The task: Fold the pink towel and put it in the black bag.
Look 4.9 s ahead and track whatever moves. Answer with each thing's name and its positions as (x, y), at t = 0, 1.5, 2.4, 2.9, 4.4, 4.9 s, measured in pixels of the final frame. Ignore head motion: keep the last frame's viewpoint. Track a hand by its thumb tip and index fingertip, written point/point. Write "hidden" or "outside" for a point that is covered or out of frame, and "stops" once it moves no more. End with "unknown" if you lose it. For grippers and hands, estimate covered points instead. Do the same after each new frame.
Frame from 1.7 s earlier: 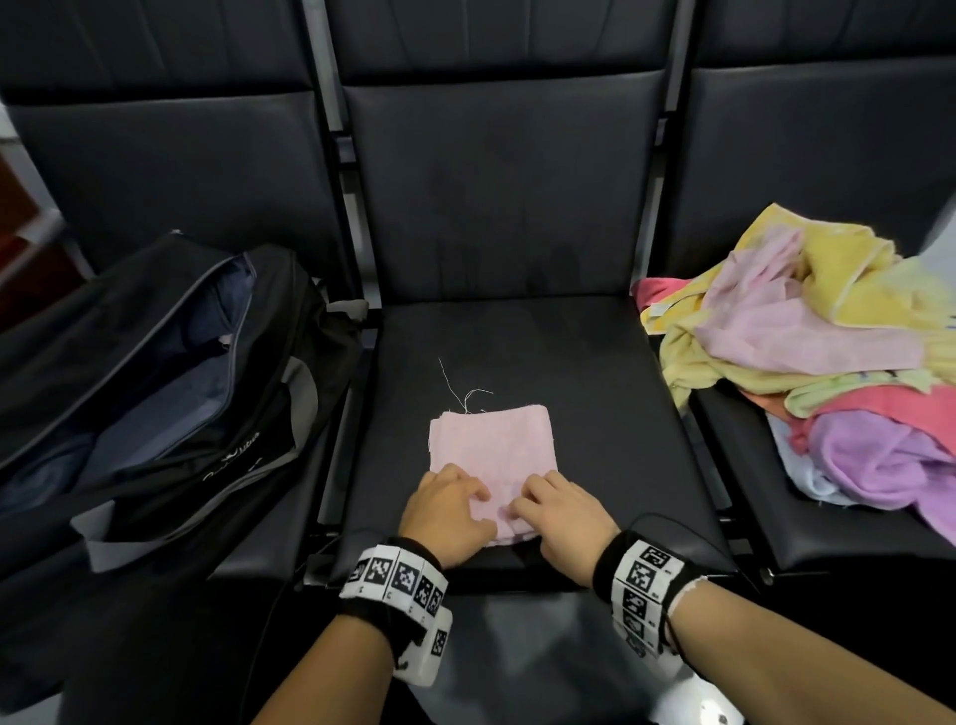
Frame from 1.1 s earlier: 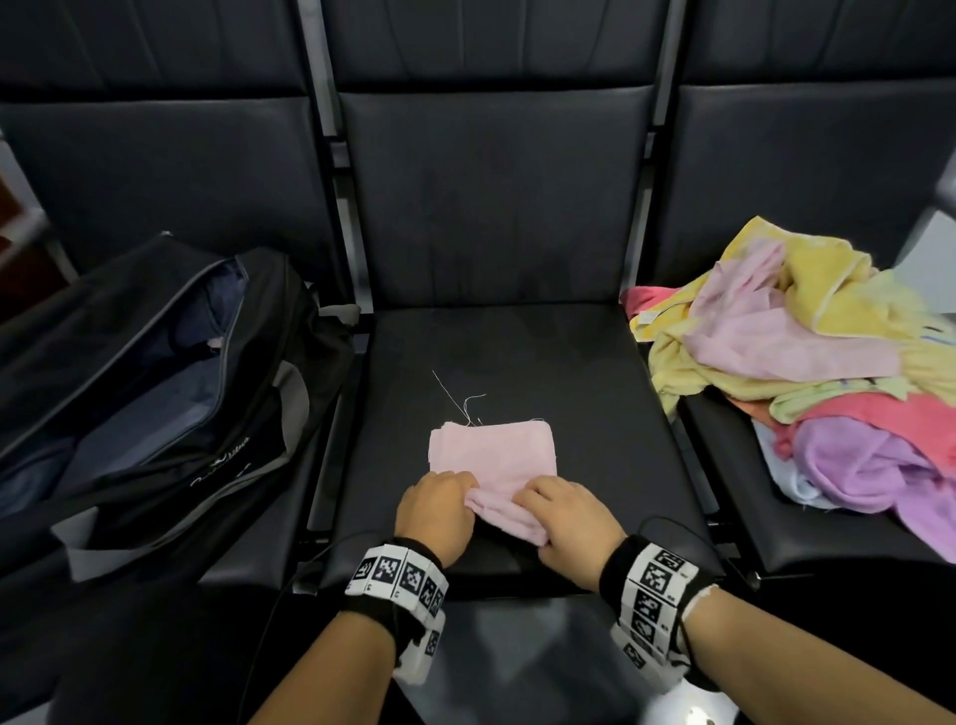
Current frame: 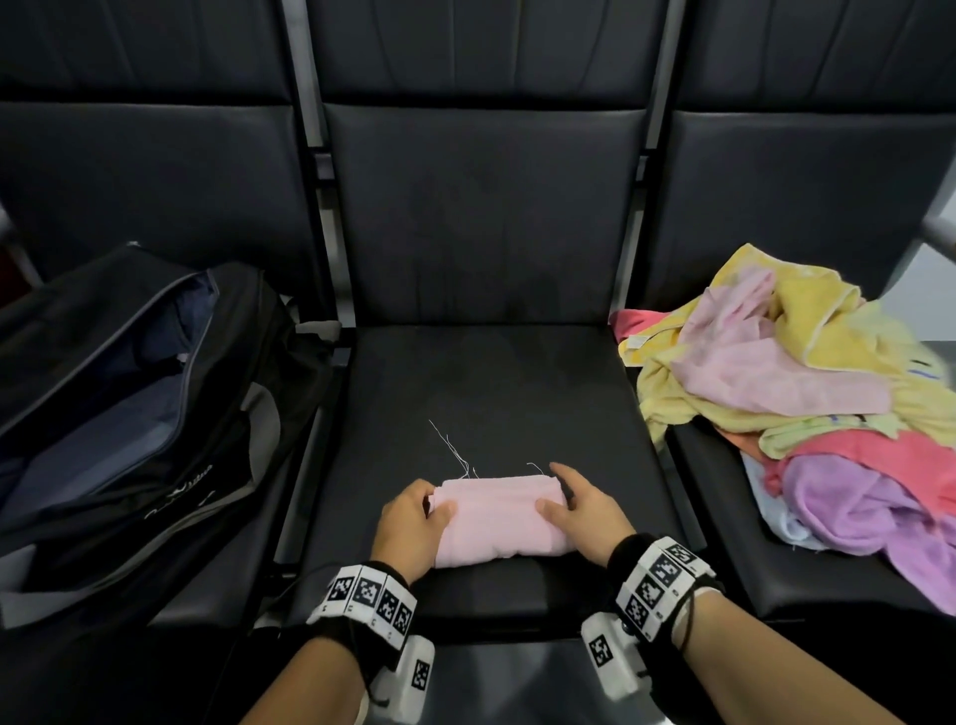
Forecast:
pink towel: (497, 519) (322, 416) (268, 425) (263, 412) hidden (186, 373)
pink towel: (751, 356) (751, 356) hidden hidden (680, 356) (706, 384)
left hand: (446, 499)/(438, 502) (162, 390)/(164, 360) (185, 399)/(186, 401) (170, 383)/(165, 387) (757, 384)/(760, 358) (848, 300)/(881, 282)
right hand: (540, 502)/(549, 470) (186, 399)/(195, 366) (207, 400)/(187, 385) (188, 380)/(179, 366) (803, 343)/(784, 339) (934, 258)/(907, 251)

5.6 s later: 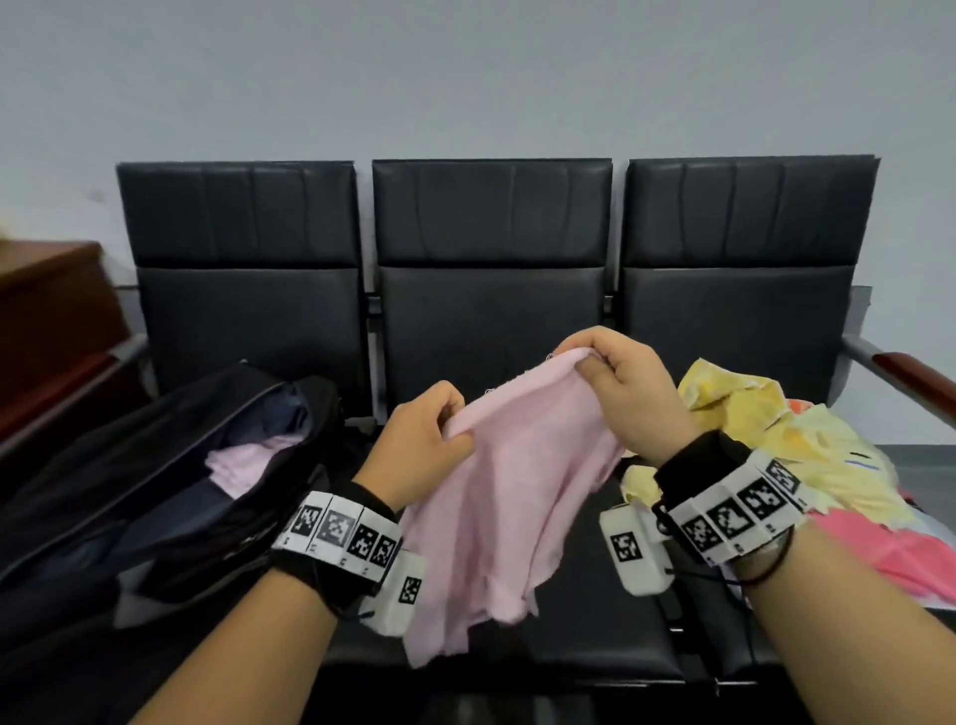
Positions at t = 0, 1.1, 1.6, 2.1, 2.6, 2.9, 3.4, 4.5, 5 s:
pink towel: (508, 493) (520, 529) (525, 540) (525, 569) (526, 524) (514, 548) (508, 565) (487, 563) (490, 570)
left hand: (464, 439)/(455, 429) (466, 479)/(445, 470) (445, 482)/(440, 488) (500, 502)/(496, 502) (431, 491)/(426, 499) (464, 478)/(473, 451) (501, 492)/(510, 501) (482, 483)/(493, 467) (508, 491)/(518, 474)
right hand: (583, 359)/(558, 359) (600, 444)/(589, 445) (649, 422)/(636, 416) (543, 462)/(531, 463) (598, 430)/(587, 408) (552, 479)/(531, 445) (557, 520)/(537, 511) (559, 515)/(544, 511) (511, 513)/(500, 510)

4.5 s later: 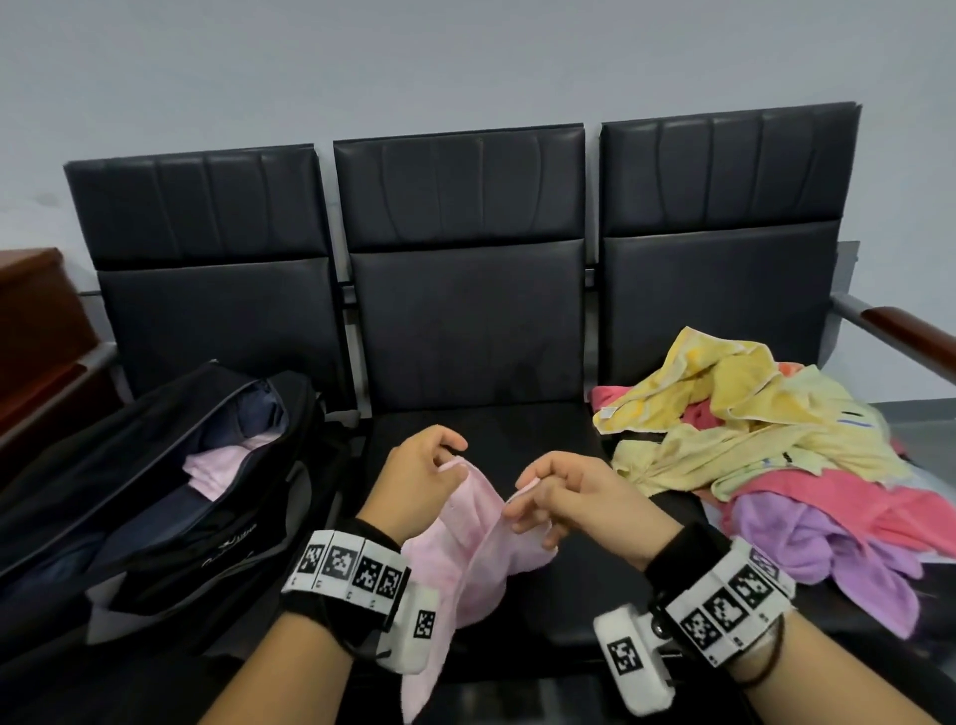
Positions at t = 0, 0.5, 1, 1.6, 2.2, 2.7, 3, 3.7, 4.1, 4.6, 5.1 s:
pink towel: (466, 550) (466, 557) (465, 566) (468, 572) (439, 519) (446, 482) (450, 478) (457, 503) (457, 402) (484, 568) (495, 562)
left hand: (460, 467)/(469, 450) (483, 474)/(492, 455) (478, 479)/(493, 468) (479, 481)/(501, 469) (348, 403)/(372, 375) (274, 387)/(297, 366) (262, 386)/(286, 365) (304, 397)/(327, 384) (291, 377)/(313, 365) (342, 562)/(361, 557) (368, 528)/(383, 520)
right hand: (537, 495)/(522, 492) (486, 496)/(473, 494) (483, 482)/(474, 473) (483, 485)/(487, 474) (541, 565)/(553, 553) (582, 400)/(581, 399) (585, 389)/(584, 390) (591, 359)/(589, 368) (612, 347)/(601, 344) (608, 517)/(613, 523) (595, 491)/(594, 493)

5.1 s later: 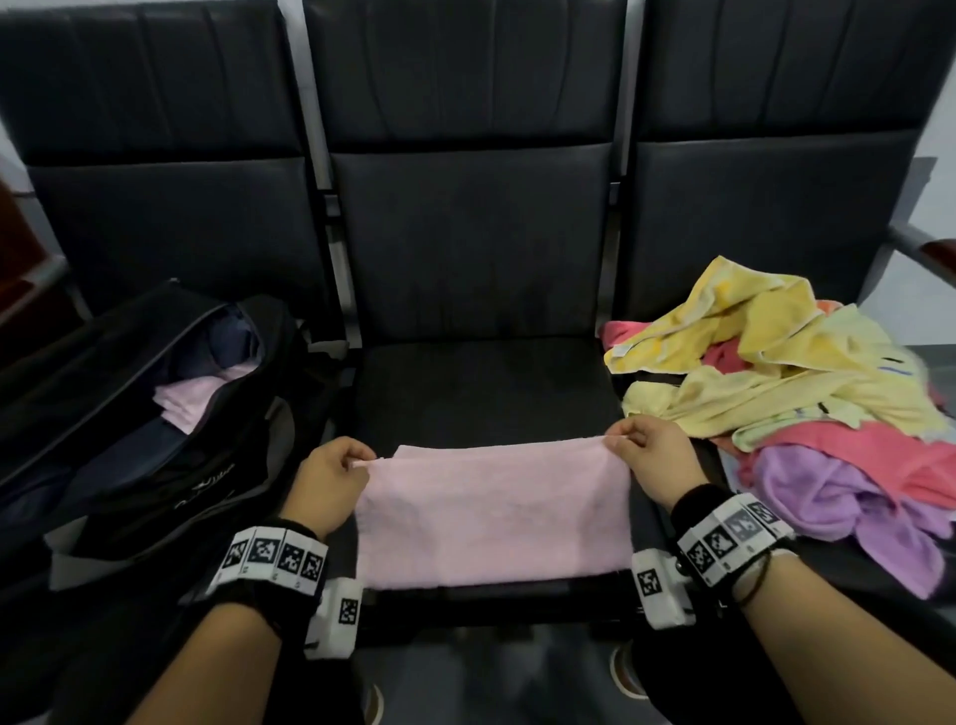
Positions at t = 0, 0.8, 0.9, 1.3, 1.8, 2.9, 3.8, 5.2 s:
pink towel: (496, 513) (491, 504) (498, 508) (497, 505) (446, 513) (455, 494) (473, 506) (405, 500)
left hand: (358, 474)/(374, 465) (378, 511)/(388, 501) (386, 513)/(396, 504) (416, 499)/(425, 490) (422, 512)/(430, 490) (477, 569)/(469, 533) (433, 514)/(426, 513) (447, 491)/(446, 450)
right hand: (610, 440)/(609, 443) (597, 497)/(611, 499) (609, 491)/(619, 497) (575, 459)/(585, 468) (468, 513)/(462, 491) (498, 539)/(480, 537) (523, 493)/(525, 491) (422, 450)/(412, 427)

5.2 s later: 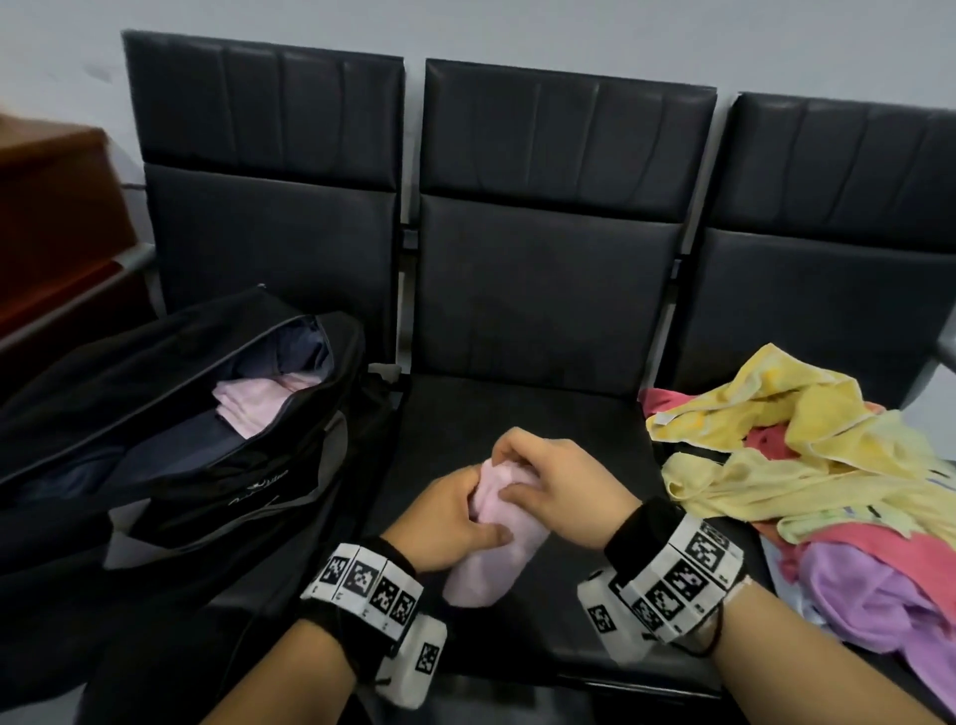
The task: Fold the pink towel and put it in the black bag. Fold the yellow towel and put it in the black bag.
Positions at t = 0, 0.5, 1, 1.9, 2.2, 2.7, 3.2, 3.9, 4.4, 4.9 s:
pink towel: (497, 538) (317, 428) (201, 432) (214, 425) (200, 432) stops
pale yellow towel: (754, 486) (754, 486) (754, 486) (754, 486) (754, 486) (754, 486) (698, 514) (658, 514) (593, 484) (526, 508)
left hand: (514, 534)/(513, 493) (304, 406)/(312, 403) (197, 434)/(199, 444) (206, 425)/(191, 426) (338, 397)/(349, 379) (671, 451)/(682, 444) (714, 509)/(715, 479) (739, 428)/(749, 436) (714, 386)/(737, 390) (517, 439)/(520, 444)
right hand: (501, 489)/(495, 465) (335, 441)/(344, 400) (225, 425)/(222, 395) (262, 432)/(252, 407) (411, 415)/(401, 393) (757, 485)/(741, 450) (771, 508)/(756, 498) (827, 481)/(821, 480) (712, 400)/(706, 392) (587, 432)/(598, 438)

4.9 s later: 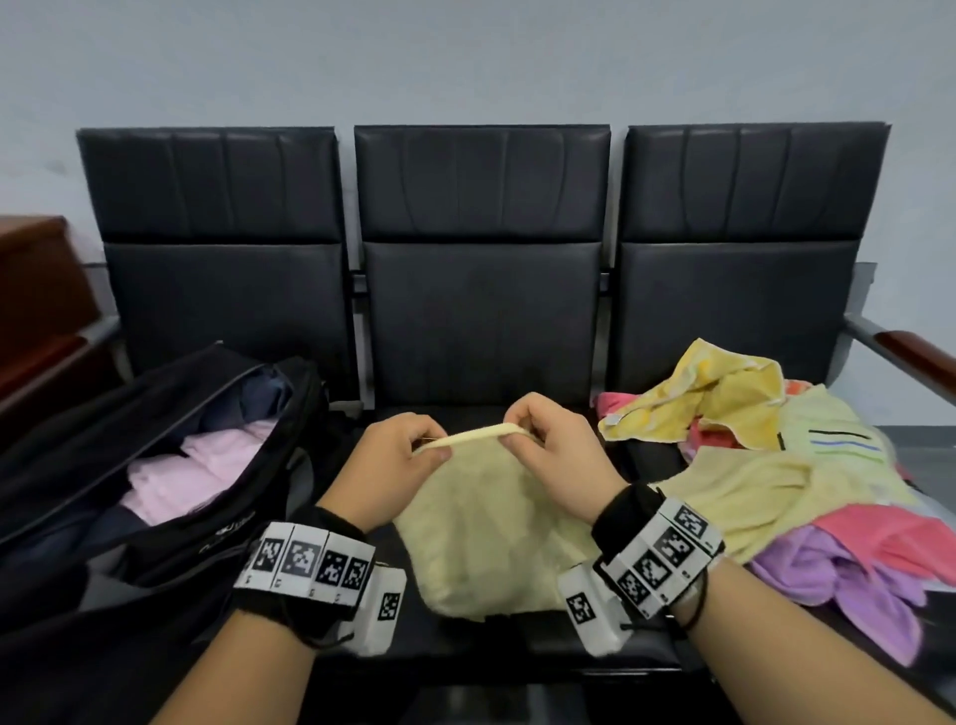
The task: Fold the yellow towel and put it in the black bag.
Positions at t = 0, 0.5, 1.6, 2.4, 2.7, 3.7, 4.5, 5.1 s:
pale yellow towel: (500, 523) (488, 510) (506, 547) (472, 546) (479, 550) (485, 553) (465, 549) (432, 492)
left hand: (446, 448)/(448, 452) (378, 409)/(388, 413) (514, 482)/(512, 487) (321, 389)/(327, 395) (332, 372)/(340, 379) (496, 443)/(506, 439) (438, 420)/(459, 405) (311, 366)/(325, 345)
right hand: (502, 433)/(509, 437) (515, 512)/(538, 511) (501, 478)/(503, 488) (587, 488)/(587, 497) (601, 468)/(588, 453) (495, 451)/(496, 457) (504, 530)/(527, 529) (577, 485)/(591, 486)

